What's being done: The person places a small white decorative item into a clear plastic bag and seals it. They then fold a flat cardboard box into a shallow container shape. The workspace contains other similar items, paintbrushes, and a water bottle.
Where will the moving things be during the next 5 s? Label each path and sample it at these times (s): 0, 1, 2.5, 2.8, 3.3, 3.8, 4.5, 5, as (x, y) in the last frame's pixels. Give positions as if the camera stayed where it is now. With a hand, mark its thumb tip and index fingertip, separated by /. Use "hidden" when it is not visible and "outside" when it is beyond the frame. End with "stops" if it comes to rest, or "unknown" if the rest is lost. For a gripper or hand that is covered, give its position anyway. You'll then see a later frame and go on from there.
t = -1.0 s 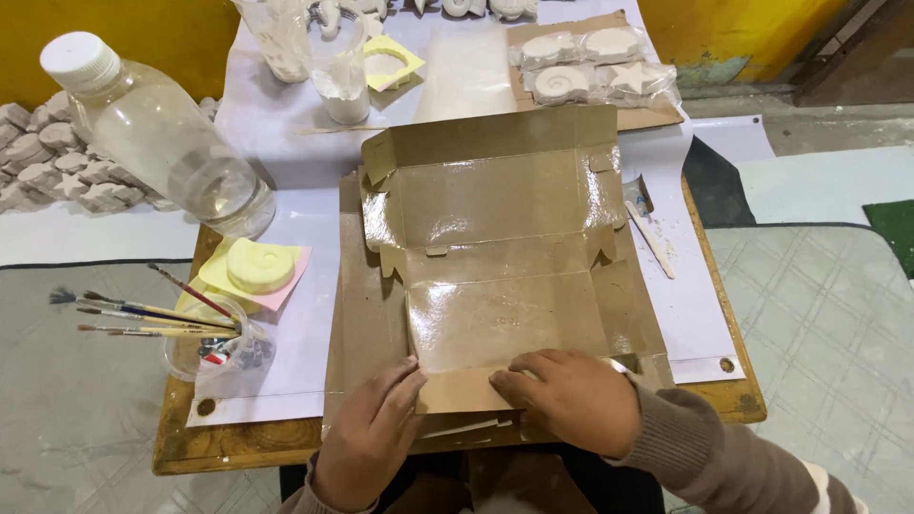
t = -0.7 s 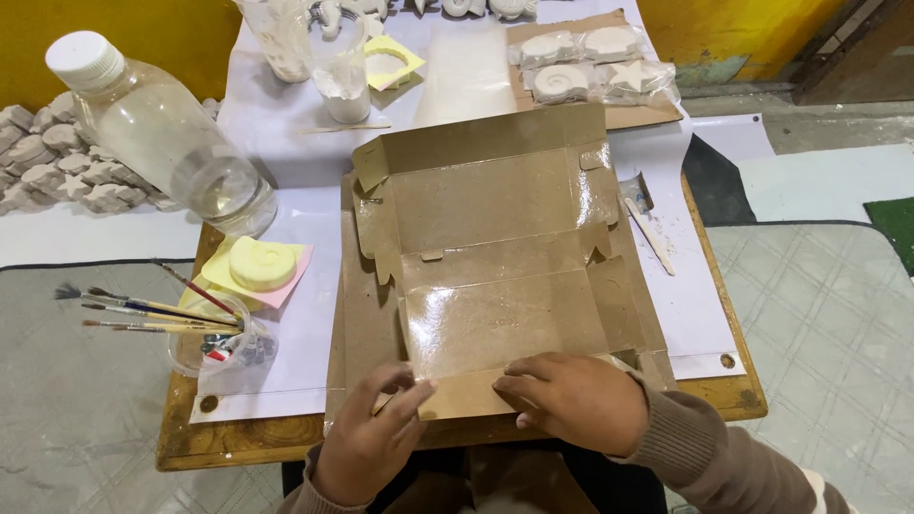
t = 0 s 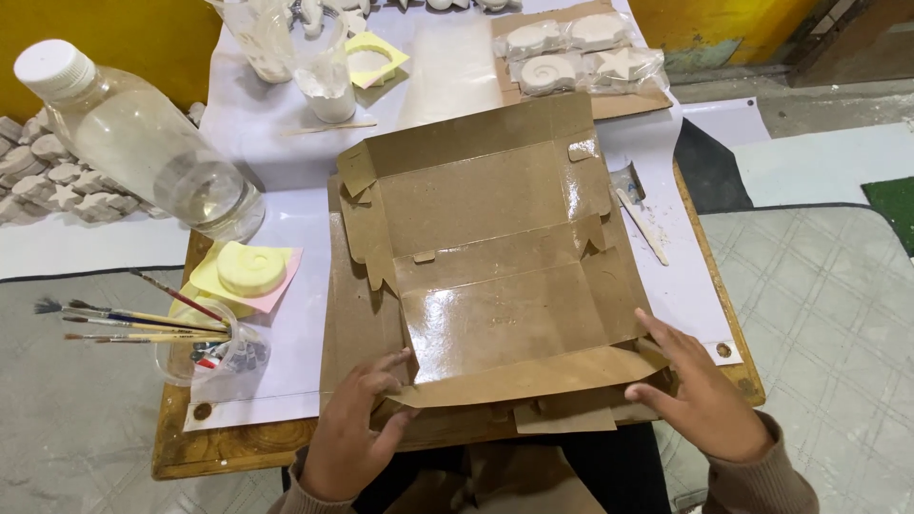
flat brown cardboard box: (490, 260) (490, 268) (520, 276) (516, 278) (527, 290) (484, 355) (452, 230) (449, 242)
left hand: (414, 409)/(401, 394) (402, 399)/(384, 362) (506, 353)/(544, 340) (506, 371)/(535, 355) (535, 405)/(542, 390) (313, 304)/(385, 273) (332, 344)/(231, 289) (502, 324)/(517, 316)
right hand: (626, 389)/(637, 311) (612, 346)/(599, 305) (588, 365)/(577, 348) (594, 377)/(591, 377) (604, 454)/(597, 449) (639, 500)/(611, 489) (568, 315)/(563, 308) (564, 299)/(567, 294)

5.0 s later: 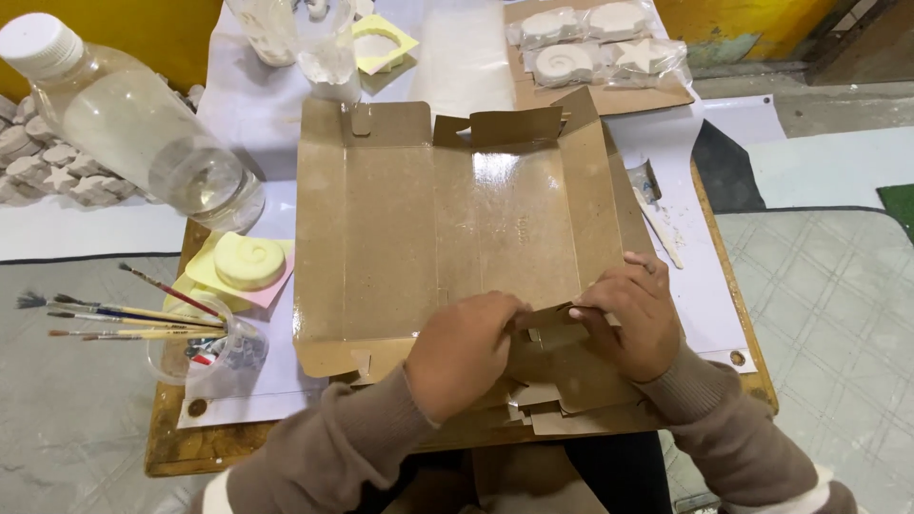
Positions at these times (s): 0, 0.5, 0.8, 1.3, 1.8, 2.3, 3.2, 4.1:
flat brown cardboard box: (454, 240) (452, 243) (452, 243) (435, 238) (434, 238) (436, 239) (438, 238) (438, 248)
left hand: (508, 328)/(523, 320) (515, 320)/(525, 323) (512, 323)/(524, 327) (504, 315)/(518, 317) (502, 307)/(517, 310) (507, 311)/(523, 316) (510, 313)/(528, 315) (511, 345)/(526, 338)
right hand: (573, 304)/(577, 298) (563, 314)/(565, 307) (560, 313)/(561, 305) (556, 317)/(553, 316) (565, 317)/(561, 310) (565, 309)/(559, 303) (555, 312)/(554, 303) (540, 343)/(553, 339)

